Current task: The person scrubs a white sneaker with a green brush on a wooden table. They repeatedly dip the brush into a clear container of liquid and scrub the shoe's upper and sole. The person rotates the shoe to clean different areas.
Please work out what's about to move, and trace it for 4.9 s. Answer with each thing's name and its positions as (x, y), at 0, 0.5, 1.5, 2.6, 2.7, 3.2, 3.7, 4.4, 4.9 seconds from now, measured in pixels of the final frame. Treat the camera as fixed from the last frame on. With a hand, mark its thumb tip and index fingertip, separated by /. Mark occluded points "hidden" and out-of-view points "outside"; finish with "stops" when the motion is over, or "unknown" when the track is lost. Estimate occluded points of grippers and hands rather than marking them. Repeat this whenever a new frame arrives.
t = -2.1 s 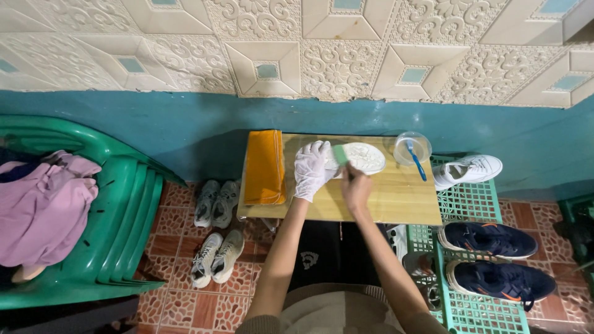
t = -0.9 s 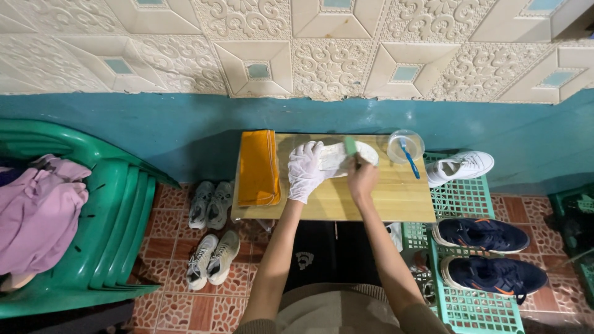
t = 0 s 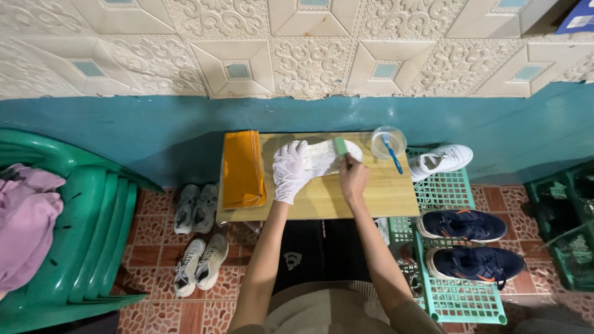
green scrub brush: (343, 152) (322, 159) (331, 157) (325, 159) (323, 161) (318, 161) (326, 158) (320, 160) (320, 160)
right hand: (343, 160)/(346, 154) (324, 170)/(327, 161) (332, 167)/(335, 160) (328, 169)/(331, 161) (323, 171)/(326, 163) (320, 171)/(323, 163) (328, 168)/(331, 160) (321, 169)/(325, 161) (322, 171)/(325, 163)

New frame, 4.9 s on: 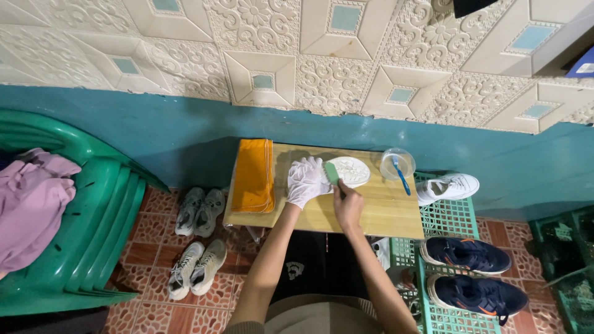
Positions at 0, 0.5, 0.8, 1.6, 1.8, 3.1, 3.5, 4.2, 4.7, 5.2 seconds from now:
green scrub brush: (333, 177) (335, 177) (347, 175) (339, 177) (342, 177) (343, 175) (349, 173) (341, 174) (336, 177) (334, 177)
right hand: (334, 188)/(337, 180) (336, 188)/(340, 180) (348, 182)/(351, 176) (339, 186)/(343, 179) (342, 186)/(347, 179) (344, 185)/(347, 179) (347, 183)/(351, 176) (340, 183)/(344, 176) (338, 186)/(341, 179) (334, 188)/(338, 181)

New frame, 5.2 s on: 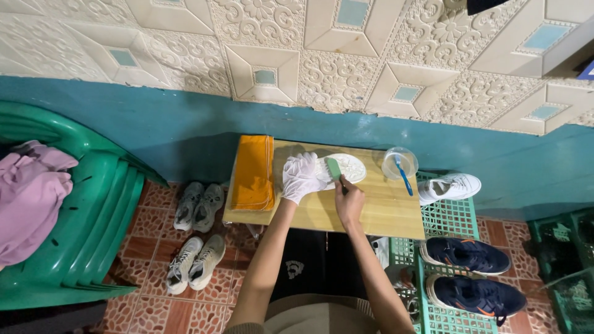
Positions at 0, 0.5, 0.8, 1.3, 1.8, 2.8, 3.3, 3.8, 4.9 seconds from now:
green scrub brush: (336, 173) (344, 169) (347, 171) (344, 172) (352, 169) (347, 172) (330, 165) (349, 167) (349, 168)
right hand: (336, 184)/(340, 176) (342, 179)/(346, 172) (344, 179)/(348, 174) (342, 180)/(346, 174) (350, 178)/(354, 171) (345, 181)/(349, 175) (331, 176)/(333, 168) (350, 176)/(353, 170) (348, 176)/(353, 170)

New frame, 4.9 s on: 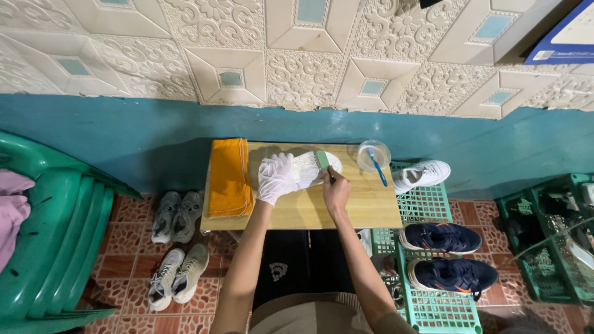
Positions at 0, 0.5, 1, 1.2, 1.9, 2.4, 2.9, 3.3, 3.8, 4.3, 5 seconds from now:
white sneaker: (304, 170) (297, 189) (301, 181) (301, 178) stops
green scrub brush: (325, 164) (321, 166) (321, 162) (319, 159) (319, 159) (314, 163) (304, 168) (316, 164) (336, 161) (342, 161) (290, 171)
left hand: (299, 188)/(289, 162) (305, 182)/(294, 167) (302, 175)/(300, 166) (297, 174)/(299, 166) (291, 190)/(292, 168) (299, 193)/(286, 157) (305, 190)/(282, 155) (301, 192)/(282, 157) (302, 187)/(280, 156) (297, 181)/(281, 154) (289, 189)/(280, 153)
right hand: (325, 173)/(329, 166) (324, 173)/(326, 166) (324, 172)/(326, 162) (322, 171)/(325, 160) (328, 165)/(325, 156) (322, 171)/(320, 161) (310, 177)/(310, 168) (319, 175)/(320, 166) (335, 173)/(338, 165) (342, 173)/(346, 165) (296, 181)/(295, 173)

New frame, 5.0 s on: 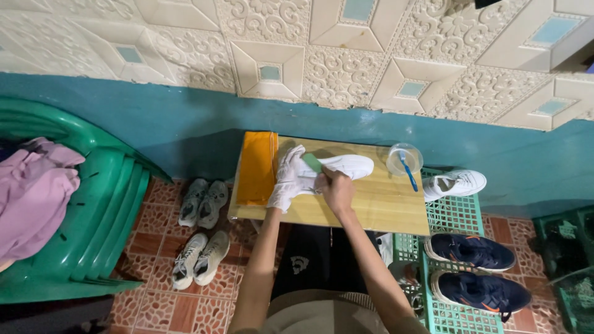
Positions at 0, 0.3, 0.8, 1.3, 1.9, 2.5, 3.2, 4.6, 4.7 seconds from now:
green scrub brush: (316, 165) (324, 163) (324, 161) (336, 158) (330, 162) (345, 159) (368, 159) (333, 152) (333, 151)
left hand: (312, 184)/(306, 147) (315, 187)/(307, 148) (312, 186)/(307, 147) (319, 187)/(306, 148) (311, 186)/(304, 149) (313, 188)/(304, 149) (318, 162)/(314, 154) (327, 155)/(326, 155) (326, 153)/(326, 153)
right hand: (320, 175)/(320, 168) (332, 171)/(330, 165) (332, 169)/(330, 162) (344, 167)/(341, 161) (337, 171)/(334, 163) (350, 168)/(351, 159) (368, 170)/(372, 162) (333, 162)/(336, 163) (335, 164)/(337, 164)

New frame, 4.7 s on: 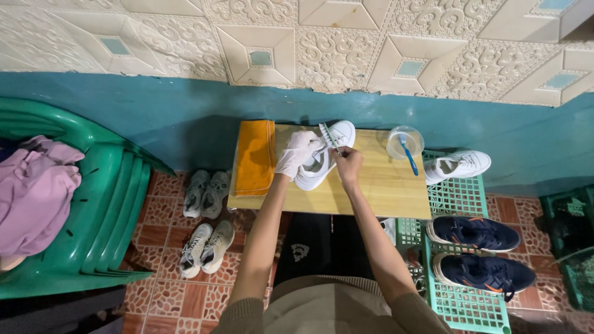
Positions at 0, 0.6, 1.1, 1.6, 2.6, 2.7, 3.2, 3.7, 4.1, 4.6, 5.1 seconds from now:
green scrub brush: (329, 138) (364, 133) (346, 140) (330, 141) (341, 136) (346, 137) (355, 145) (359, 145) (359, 147) (351, 147) (346, 148)
left hand: (321, 141)/(322, 141) (297, 125)/(299, 126) (308, 134)/(304, 123) (312, 150)/(315, 149) (330, 148)/(333, 135) (326, 156)/(332, 138) (326, 149)/(326, 144) (340, 168)/(332, 137) (333, 157)/(335, 142) (318, 139)/(319, 133) (316, 139)/(318, 136)
right hand: (332, 152)/(333, 152) (362, 147)/(364, 150) (342, 152)/(347, 151) (327, 158)/(335, 152) (331, 163)/(341, 153) (333, 166)/(343, 155) (335, 160)/(349, 159) (361, 157)/(360, 158) (362, 158)/(361, 160) (352, 160)/(354, 156) (346, 161)/(349, 154)

